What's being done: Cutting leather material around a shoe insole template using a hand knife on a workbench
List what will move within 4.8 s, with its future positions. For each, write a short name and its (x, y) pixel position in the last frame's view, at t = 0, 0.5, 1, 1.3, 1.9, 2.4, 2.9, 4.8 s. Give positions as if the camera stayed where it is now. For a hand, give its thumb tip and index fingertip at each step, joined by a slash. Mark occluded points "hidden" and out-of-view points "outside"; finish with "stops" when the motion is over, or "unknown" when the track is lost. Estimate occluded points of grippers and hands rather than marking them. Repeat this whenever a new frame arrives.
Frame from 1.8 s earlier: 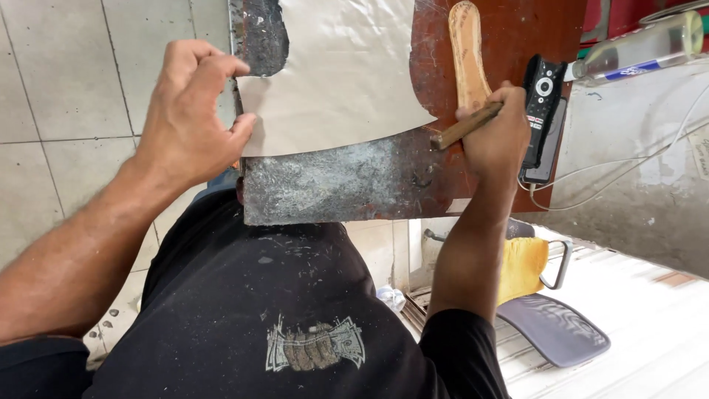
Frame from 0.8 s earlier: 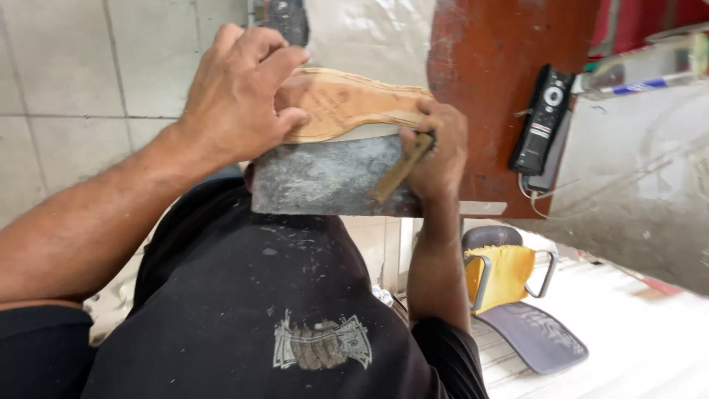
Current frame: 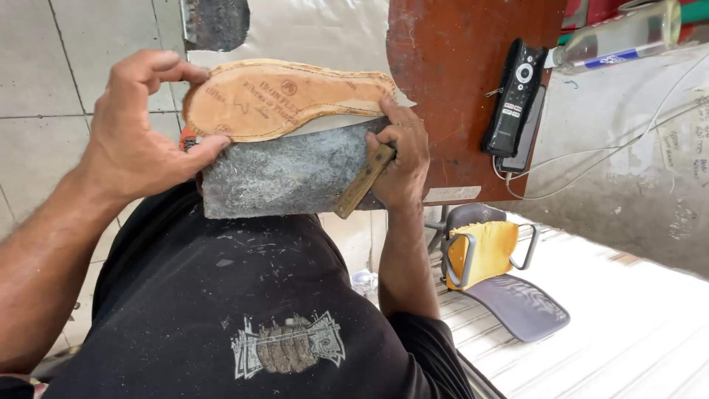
tan insole template: (286, 100) (292, 93) (294, 94) (282, 99) (310, 12) (302, 15) (302, 15) (343, 45)
wooden-handled knife: (369, 175) (377, 168) (379, 159) (355, 152) (299, 103) (401, 38) (447, 14) (447, 14)
beige leather sheet: (312, 39) (312, 39) (312, 39) (312, 39) (312, 19) (310, 17) (316, 23) (368, 59)
left hand: (219, 142)/(174, 59) (235, 140)/(180, 53) (228, 143)/(205, 81) (207, 142)/(222, 109) outside outside outside unknown
right hand: (372, 133)/(382, 143) (371, 128)/(387, 136) (361, 118)/(386, 121) (333, 100)/(358, 99) (288, 68)/(326, 70) (390, 57)/(399, 76) (377, 82)/(399, 63) (334, 119)/(344, 66)

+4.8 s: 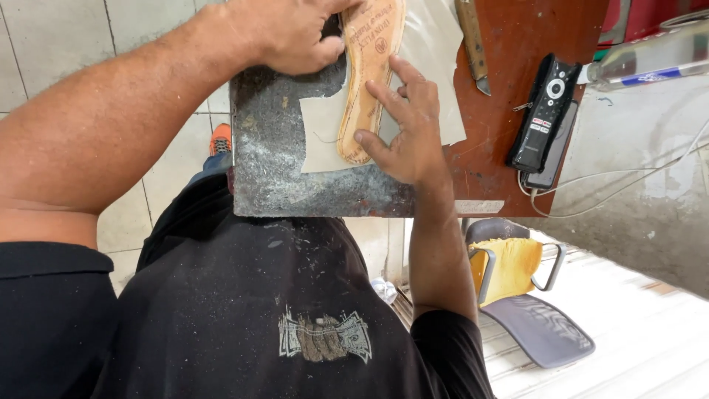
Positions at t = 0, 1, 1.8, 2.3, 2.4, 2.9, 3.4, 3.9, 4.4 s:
tan insole template: (368, 67) (369, 51) (371, 57) stops
tan insole template: hidden hidden hidden outside (432, 18) (416, 59) (410, 65) (415, 56) (432, 61)

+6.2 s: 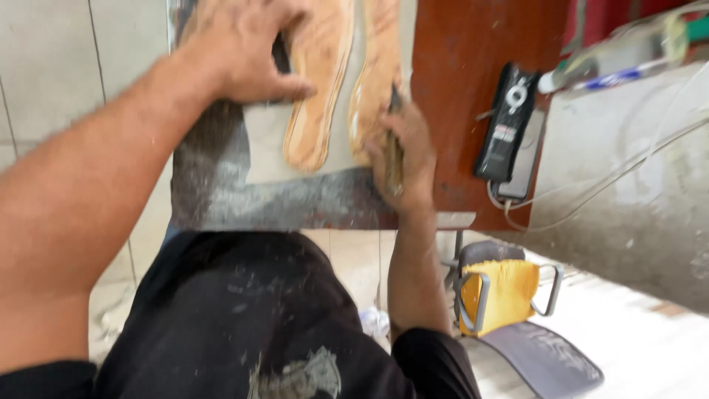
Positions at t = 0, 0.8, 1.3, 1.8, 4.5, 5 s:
wooden-handled knife: (393, 142) (353, 91) (384, 108) (261, 82) (260, 81) (357, 78)
right hand: (368, 137)/(380, 119) (353, 121)/(375, 99) (431, 135)/(447, 125) (302, 144)/(319, 101) (299, 142)/(325, 97) (367, 109)/(395, 88)

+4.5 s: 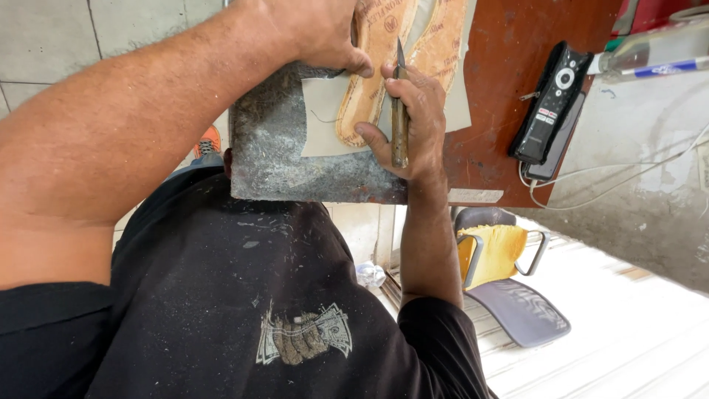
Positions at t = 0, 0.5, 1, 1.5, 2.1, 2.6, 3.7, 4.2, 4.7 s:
tan insole template: (374, 50) (379, 45) (381, 29) (374, 34) (374, 34) (374, 34) (374, 34) (374, 34) (369, 48)
wooden-handled knife: (400, 107) (451, 111) (414, 107) (407, 104) (406, 105) (406, 104) (462, 113) (475, 110) (403, 131)
left hand: (371, 75)/(348, 32) (362, 87)/(360, 1) (370, 78)/outside (371, 74)/outside (370, 77)/outside (370, 76)/outside (371, 72)/outside unknown
right hand: (356, 127)/(389, 85) (422, 95)/(457, 78) (385, 108)/(405, 85) (383, 108)/(397, 82) (383, 110)/(397, 83) (382, 112)/(397, 82) (436, 97)/(469, 81) (445, 96)/(486, 86) (356, 139)/(388, 100)

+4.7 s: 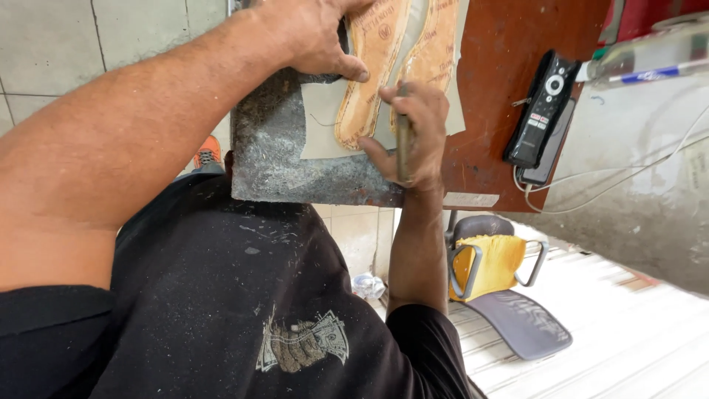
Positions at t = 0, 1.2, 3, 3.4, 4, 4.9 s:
tan insole template: (371, 53) (369, 49) (364, 64) (366, 60) (393, 42) (393, 42)
wooden-handled knife: (404, 131) (401, 121) (406, 89) (407, 88) (469, 80) outside
left hand: (366, 79)/(365, 2) (360, 32)/outside (376, 81)/(355, 53) (378, 82)/(355, 49) (384, 63)/(389, 6) (394, 76)/outside
right hand: (359, 139)/(390, 101) (357, 139)/(391, 101) (368, 112)/(397, 59) (369, 112)/(395, 60) (443, 74)/(446, 49) outside

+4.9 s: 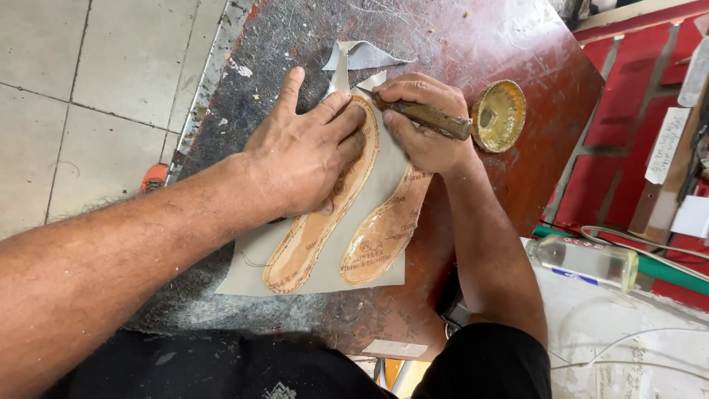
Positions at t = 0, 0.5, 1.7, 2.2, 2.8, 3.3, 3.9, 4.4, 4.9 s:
tan insole template: (397, 211) (397, 211) (397, 211) (397, 211) (397, 214) (408, 215) (416, 207) stops
wooden-handled knife: (415, 113) (417, 117) (411, 141) (408, 155) (404, 180) (412, 174) (405, 194) (392, 209) (379, 226)
left hand: (336, 211)/(368, 129) (330, 210)/(362, 142) (325, 211)/(363, 141) (325, 215)/(358, 139) (325, 212)/(355, 140) (328, 204)/(374, 118) (326, 206)/(372, 125) (328, 205)/(373, 124) (319, 205)/(366, 126)
right hand: (386, 108)/(381, 97) (386, 114)/(381, 100) (391, 128)/(386, 120) (387, 145)/(386, 134) (386, 163)/(386, 154) (401, 157)/(394, 148) (391, 176)/(392, 173) (383, 188)/(385, 189) (374, 206)/(374, 207)

